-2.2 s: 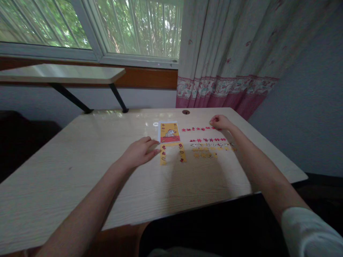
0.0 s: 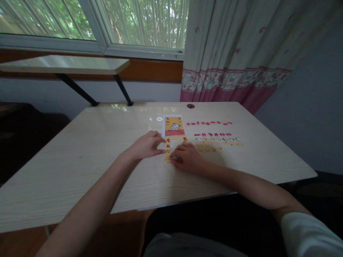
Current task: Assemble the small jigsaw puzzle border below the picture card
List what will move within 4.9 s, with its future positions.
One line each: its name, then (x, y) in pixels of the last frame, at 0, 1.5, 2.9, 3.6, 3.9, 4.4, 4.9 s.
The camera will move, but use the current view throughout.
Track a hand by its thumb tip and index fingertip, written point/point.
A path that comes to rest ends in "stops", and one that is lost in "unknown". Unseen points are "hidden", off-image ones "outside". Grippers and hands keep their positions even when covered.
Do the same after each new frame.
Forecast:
yellow puzzle edge piece: (227, 117) (227, 117) (227, 117) (228, 118) (222, 116) (182, 145) (181, 145)
left hand: (165, 151)/(166, 143) (165, 152)/(167, 142) (166, 156)/(166, 142) (166, 156)/(167, 142) (167, 153)/(167, 142) (181, 151)/(177, 155) (178, 146)/(175, 150)
right hand: (171, 162)/(171, 158) (185, 142)/(184, 140) (227, 120)/(231, 119) (227, 120)/(230, 121) (221, 116)/(224, 116) (181, 149)/(182, 145) (183, 148)/(182, 145)

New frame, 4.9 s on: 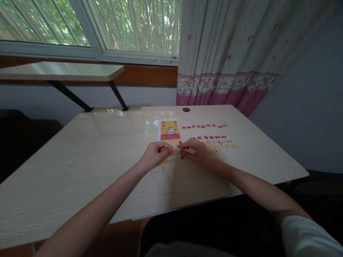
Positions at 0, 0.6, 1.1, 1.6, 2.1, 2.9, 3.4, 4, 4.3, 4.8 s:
yellow puzzle edge piece: (175, 150) (184, 149) (185, 162) (185, 162) (185, 162) (184, 161) (185, 161) (184, 157) stops
left hand: (174, 151)/(171, 154) (165, 149)/(165, 146) (161, 154)/(163, 146) (161, 156)/(163, 146) (161, 156)/(163, 146) (161, 155)/(163, 145) (162, 157)/(163, 144) (162, 151)/(163, 139) (161, 143)/(161, 137) (161, 141)/(162, 135)
right hand: (179, 153)/(178, 150) (185, 150)/(184, 147) (186, 165)/(188, 161) (187, 165)/(188, 161) (187, 165)/(187, 160) (187, 160)/(185, 158) (184, 154)/(180, 143) (183, 150)/(179, 140) stops

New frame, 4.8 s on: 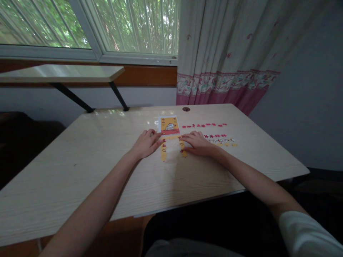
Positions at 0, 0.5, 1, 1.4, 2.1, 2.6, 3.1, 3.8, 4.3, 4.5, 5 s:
red puzzle piece with dark mark: (189, 126) (189, 126) (189, 126) (189, 126) (189, 126) (186, 127) (165, 169) stops
left hand: (162, 141)/(163, 134) (164, 153)/(164, 140) (163, 153)/(163, 140) (162, 149)/(162, 139) (160, 147)/(160, 140) (159, 147)/(158, 141) (155, 157)/(158, 148) (158, 160)/(160, 149) stops
right hand: (183, 149)/(179, 139) (184, 151)/(180, 140) (183, 150)/(180, 140) (193, 127)/(192, 128) (191, 127)/(190, 126) (187, 129)/(186, 129) (168, 169)/(167, 169) (166, 170)/(166, 168) (166, 170)/(166, 167) (165, 170)/(166, 167) (205, 127)/(204, 128)

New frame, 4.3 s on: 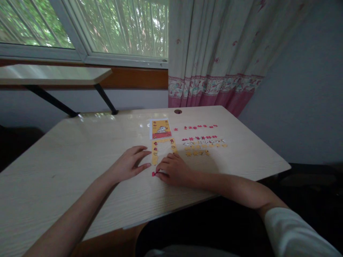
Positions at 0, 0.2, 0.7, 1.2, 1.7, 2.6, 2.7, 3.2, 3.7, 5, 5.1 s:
red puzzle corner piece: (211, 127) (211, 127) (211, 127) (211, 127) (211, 129) (178, 166) stops
left hand: (149, 165)/(150, 153) (149, 165)/(150, 153) (149, 164)/(150, 154) (149, 165)/(150, 154) (149, 165)/(151, 154) (153, 172)/(154, 154) (153, 172)/(155, 154) (153, 172)/(154, 154) (153, 172)/(154, 154) (150, 166)/(152, 152) (150, 166)/(152, 152)
right hand: (157, 175)/(157, 172) (157, 175)/(157, 172) (197, 130)/(195, 130) (213, 129)/(212, 127) (212, 129)/(212, 130) (180, 168)/(181, 165) (180, 167)/(181, 165) (180, 169)/(182, 166) (180, 169)/(182, 166) (218, 126)/(216, 125) (216, 127)/(216, 126)

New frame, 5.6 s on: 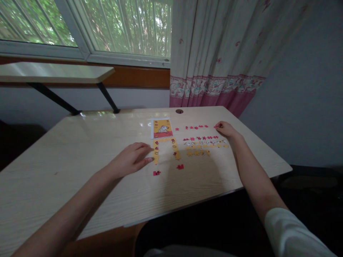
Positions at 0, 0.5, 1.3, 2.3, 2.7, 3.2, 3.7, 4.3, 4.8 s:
red puzzle edge piece: (215, 127) (211, 125) (172, 148) (172, 150) (180, 158) (179, 161) stops
left hand: (151, 159)/(154, 150) (161, 148)/(163, 146) (170, 151)/(170, 152) (168, 151)/(168, 154) (169, 161)/(172, 159) (170, 166)/(175, 163) stops
right hand: (217, 129)/(216, 127) (213, 127)/(211, 126) (171, 151)/(172, 145) (176, 152)/(175, 149) (184, 159)/(184, 156) (182, 163)/(183, 161) (182, 162)/(183, 162) (182, 169)/(185, 165) (183, 168)/(185, 166)

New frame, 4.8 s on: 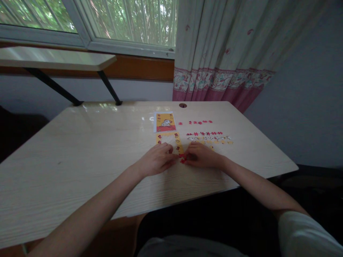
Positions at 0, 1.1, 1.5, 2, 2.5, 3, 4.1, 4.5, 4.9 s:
left hand: (174, 162)/(178, 159) (154, 146)/(156, 144) stops
right hand: (185, 163)/(187, 161) (187, 158)/(188, 158) (186, 161)/(188, 160) (185, 162)/(188, 161) (185, 161)/(188, 160) (193, 143)/(195, 144) (212, 123)/(211, 123) (211, 123)/(212, 122) (209, 120)/(209, 118)

